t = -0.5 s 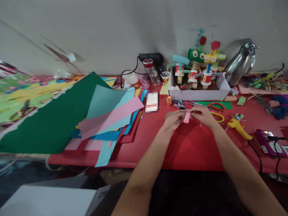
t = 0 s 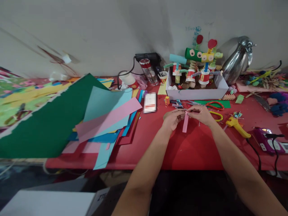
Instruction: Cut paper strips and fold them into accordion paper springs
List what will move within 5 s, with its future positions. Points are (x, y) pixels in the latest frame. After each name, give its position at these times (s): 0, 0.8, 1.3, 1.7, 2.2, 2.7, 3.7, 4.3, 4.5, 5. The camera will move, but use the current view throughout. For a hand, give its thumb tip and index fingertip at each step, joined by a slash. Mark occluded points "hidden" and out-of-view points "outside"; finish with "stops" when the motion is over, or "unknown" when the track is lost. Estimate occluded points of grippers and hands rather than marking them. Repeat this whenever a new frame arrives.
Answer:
pink paper strip spring: (187, 114) (186, 110) (186, 111) (188, 111) (188, 110) (185, 113) (186, 108) stops

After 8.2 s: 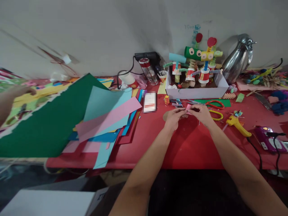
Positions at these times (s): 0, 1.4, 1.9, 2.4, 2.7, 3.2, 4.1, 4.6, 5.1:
right hand: (188, 111)/(187, 112) (194, 111)/(183, 110) (185, 108)/(184, 106) (186, 109)/(185, 109) (186, 109)/(185, 110) (186, 111)/(186, 111) (186, 111)/(187, 111) (187, 112)/(185, 111) (186, 109)/(186, 106)

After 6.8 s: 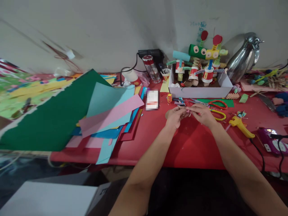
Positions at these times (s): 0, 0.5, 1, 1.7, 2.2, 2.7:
left hand: (189, 109)/(185, 109) (188, 107)/(185, 106) (189, 107)/(187, 102) (191, 109)/(187, 106) stops
right hand: (190, 111)/(184, 110) (192, 109)/(185, 107) (188, 108)/(188, 105) (189, 107)/(189, 110) stops

